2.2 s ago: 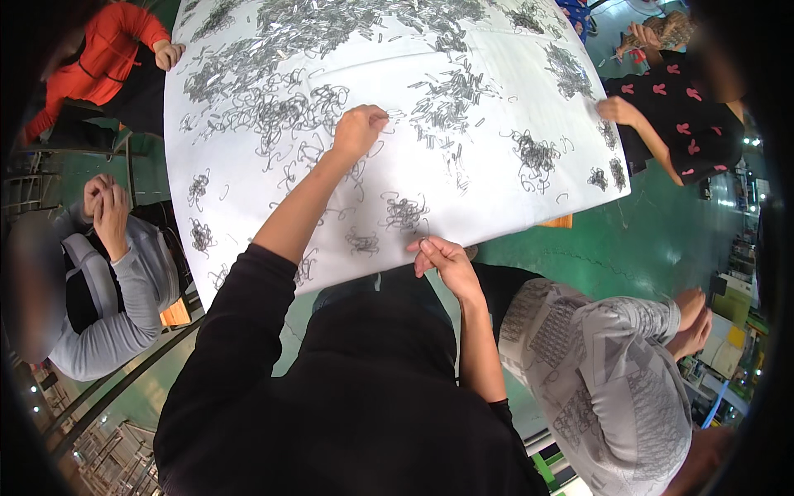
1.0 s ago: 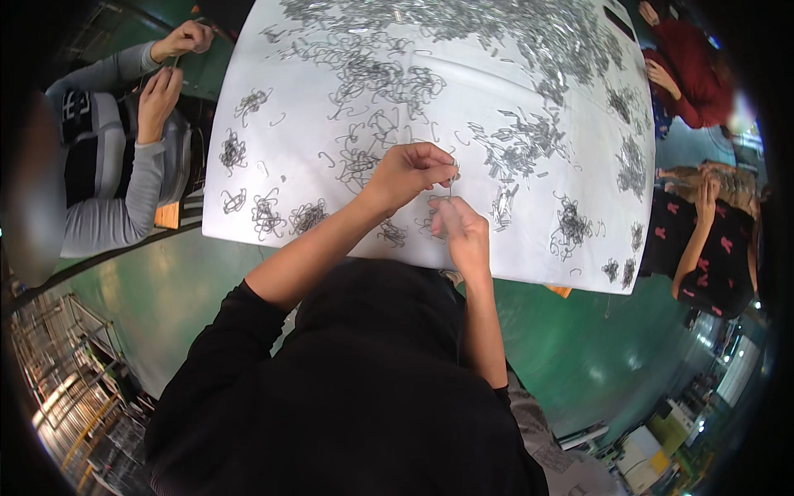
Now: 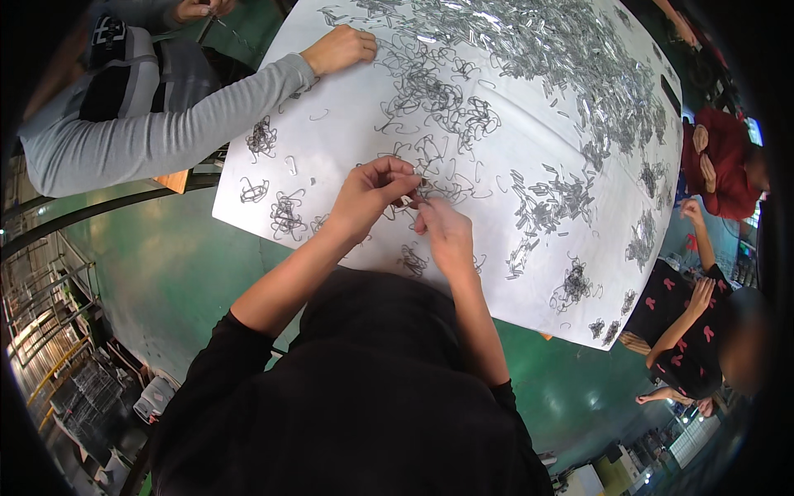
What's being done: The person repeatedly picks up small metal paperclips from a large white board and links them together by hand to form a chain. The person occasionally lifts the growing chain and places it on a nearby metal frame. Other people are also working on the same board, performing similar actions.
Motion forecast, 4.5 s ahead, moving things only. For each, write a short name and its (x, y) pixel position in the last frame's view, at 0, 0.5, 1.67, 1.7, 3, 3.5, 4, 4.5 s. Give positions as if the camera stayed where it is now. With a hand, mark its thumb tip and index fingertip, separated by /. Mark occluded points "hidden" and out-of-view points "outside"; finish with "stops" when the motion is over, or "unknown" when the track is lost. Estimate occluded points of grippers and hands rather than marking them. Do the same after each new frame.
chain of metal hooks and clips: (414, 195) (383, 158) (269, 200) (259, 205) (336, 209) (407, 209) (420, 196) (430, 217)
left hand: (413, 180)/(414, 177) (375, 161)/(375, 154) (264, 205)/(260, 197) (254, 208)/(250, 200) (333, 213)/(331, 206) (400, 217)/(402, 205) (407, 210)/(404, 200) (416, 228)/(419, 216)
right hand: (421, 206)/(415, 209) (452, 161)/(460, 142) (417, 144)/(414, 142) (401, 148)/(398, 146) (437, 138)/(437, 134) (444, 224)/(444, 212) (431, 203)/(432, 193) (447, 215)/(448, 204)

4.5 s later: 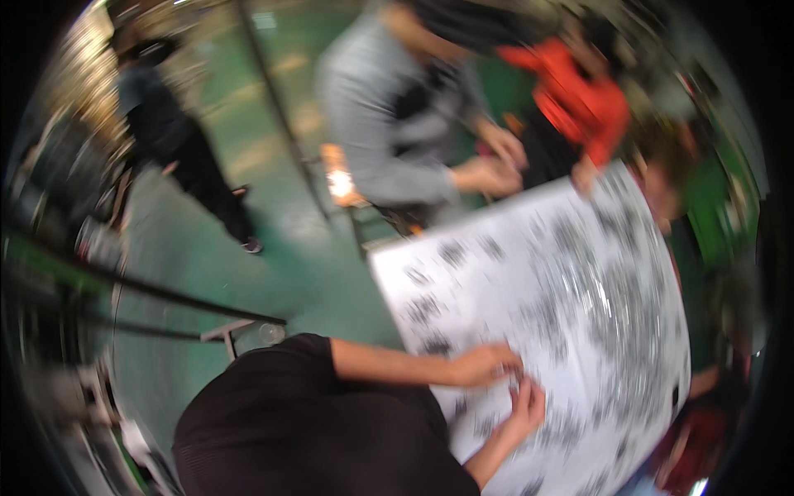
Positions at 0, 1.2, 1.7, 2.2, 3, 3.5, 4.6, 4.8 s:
chain of metal hooks and clips: (519, 376) (527, 450) (507, 429) (483, 375) (499, 340) (498, 320) (510, 401) (521, 411)
left hand: (509, 376)/(517, 370) (537, 402)/(543, 401) (537, 371)/(536, 370) (492, 372)/(495, 369) (492, 337)/(497, 334) (489, 318)/(492, 316) (505, 394)/(512, 393) (515, 401)/(521, 401)
right hand: (527, 381)/(528, 376) (521, 451)/(524, 454) (504, 434)/(507, 435) (478, 379)/(482, 382) (496, 352)/(501, 350) (516, 321)/(517, 317) (518, 409)/(513, 407) (529, 417)/(523, 415)

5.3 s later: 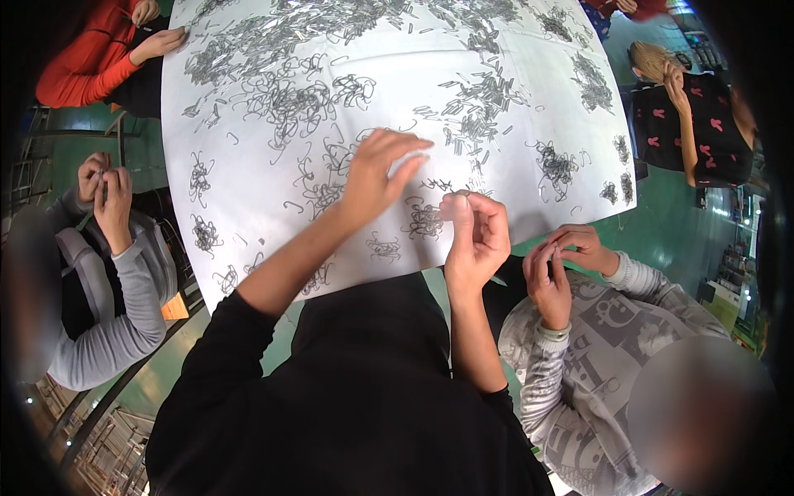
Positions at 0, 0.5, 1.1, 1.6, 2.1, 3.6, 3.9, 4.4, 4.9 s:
chain of metal hooks and clips: (444, 202) (434, 206) (381, 200) (328, 181) (299, 186) (462, 219) (421, 230) (332, 240) (289, 221)
left hand: (423, 164)/(427, 153) (428, 117)/(428, 113) (377, 185)/(380, 179) (320, 189)/(318, 178) (293, 195)/(291, 187) (427, 120)/(428, 111) (399, 135)/(399, 127) (323, 230)/(323, 217) (284, 227)/(274, 215)
right hand: (459, 199)/(462, 194) (447, 202)/(448, 200) (384, 204)/(391, 203) (391, 126)/(393, 126) (392, 98)/(400, 93) (472, 228)/(502, 234) (431, 231)/(461, 235) (340, 244)/(355, 249) (381, 99)/(384, 98)

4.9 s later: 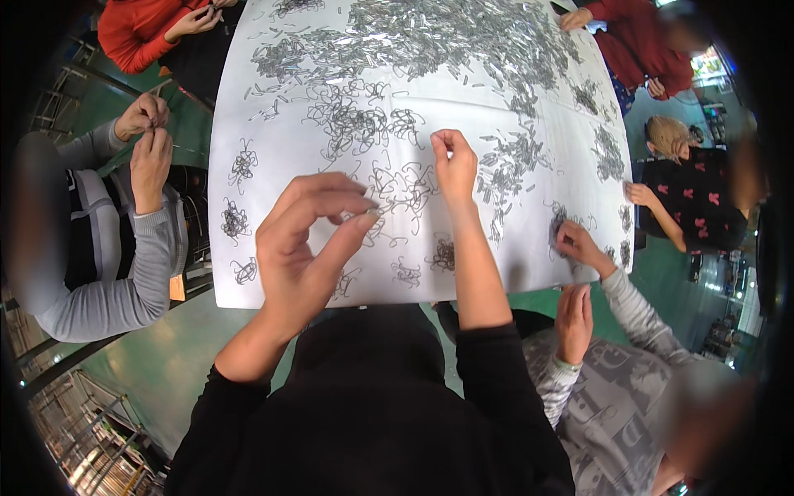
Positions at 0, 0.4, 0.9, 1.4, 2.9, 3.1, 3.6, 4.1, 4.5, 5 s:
chain of metal hooks and clips: (376, 213) (356, 211) (405, 236) (452, 270) (467, 277) (468, 285) (478, 243) (437, 147) (400, 169) (397, 237)
flat metal clip: (466, 152) (466, 152) (466, 152) (466, 152) (466, 152) (471, 162) (499, 221) hidden hidden hidden
left hand: (367, 219)/(365, 205) (348, 219)/(341, 206) (397, 244)/(400, 231) (438, 269)/(451, 253) (453, 150)/(453, 144) (472, 154)/(468, 150) (493, 227)/(499, 213) (417, 154)/(427, 136) (408, 148)/(406, 131) (414, 193)/(415, 180)
right hand: (434, 138)/(436, 138) (424, 121)/(427, 118) (451, 178)/(460, 174) (469, 273)/(496, 272) (476, 289)/(507, 306) (475, 289)/(499, 304) (479, 241)/(497, 244) (441, 168)/(446, 172) (448, 169)/(452, 172) (451, 170)/(452, 169)

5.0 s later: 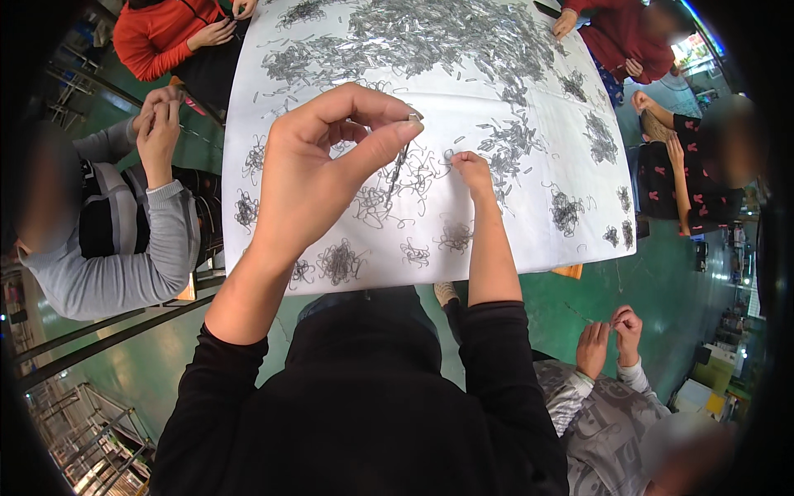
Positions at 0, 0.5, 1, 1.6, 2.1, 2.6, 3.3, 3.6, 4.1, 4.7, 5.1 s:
chain of metal hooks and clips: (398, 167) (384, 173) (413, 127) (518, 136) (569, 163) (558, 165) (483, 159) (486, 116) (454, 54) (414, 110) (470, 214)
curved wire hook: (448, 157) (444, 160) (506, 119) (545, 122) hidden hidden hidden hidden hidden hidden hidden
left hand: (409, 131)/(409, 122) (389, 149)/(385, 137) (406, 140)/(408, 124) (497, 150)/(512, 123) (457, 138)/(451, 135) (455, 120)/(448, 121) (539, 98)/(534, 85) (530, 66)/(527, 57) (443, 20)/(448, 4) (459, 40)/(456, 36) (506, 98)/(515, 81)
right hand: (451, 159)/(452, 159) (450, 159)/(447, 159) (507, 128)/(518, 122) (547, 143)/(572, 155) (619, 167)/(645, 196) (604, 167)/(626, 188) (520, 136)/(536, 140) (514, 117)/(513, 118) (455, 152)/(460, 149) (513, 53)/(559, 49) (634, 183)/(680, 186)

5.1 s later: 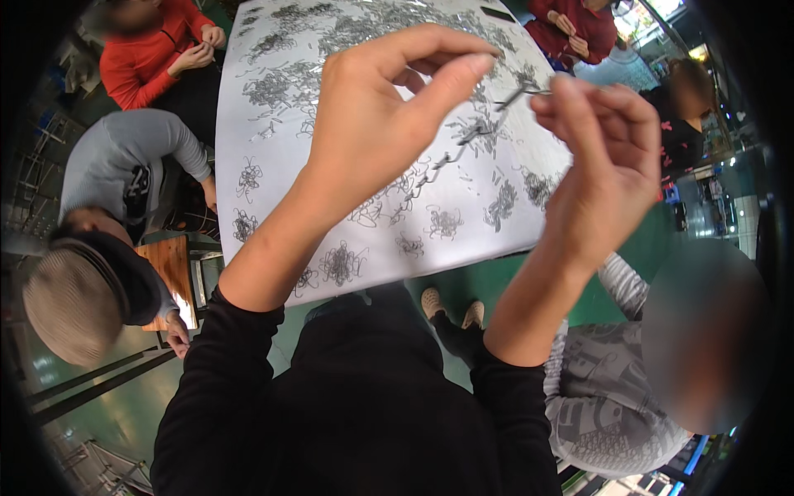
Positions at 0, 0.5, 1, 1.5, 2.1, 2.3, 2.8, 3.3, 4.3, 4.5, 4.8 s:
chain of metal hooks and clips: (469, 139) (546, 291) (488, 321) (439, 309) (413, 315) (413, 320) (410, 314) hidden hidden hidden hidden
flat metal clip: hidden (461, 175) (463, 179) (455, 292) (417, 302) hidden hidden hidden hidden hidden hidden
loose pile of wire hooks: (387, 201) (387, 201) (387, 201) (387, 201) (387, 201) (387, 201) (387, 201) (375, 191) (368, 187) (360, 179) (360, 179)
left hand: (477, 63)/(480, 55) (458, 173)/(460, 170) (456, 183)/(458, 179) (447, 293)/(452, 289) (407, 305)/(413, 301) (407, 314)/(413, 308) (397, 317)/(400, 311) (384, 312)/(386, 305) (402, 310)/(406, 301) (402, 313)/(405, 304) (401, 317)/(403, 307)
right hand: (564, 89)/(596, 86) (595, 310)/(623, 318) (501, 344)/(515, 351) (442, 316)/(454, 319) (411, 320)/(422, 323) (410, 322)/(419, 325) (426, 304)/(432, 301) (361, 197)/(381, 170) (330, 197)/(334, 169) (344, 191)/(342, 178) (385, 149)/(391, 150)

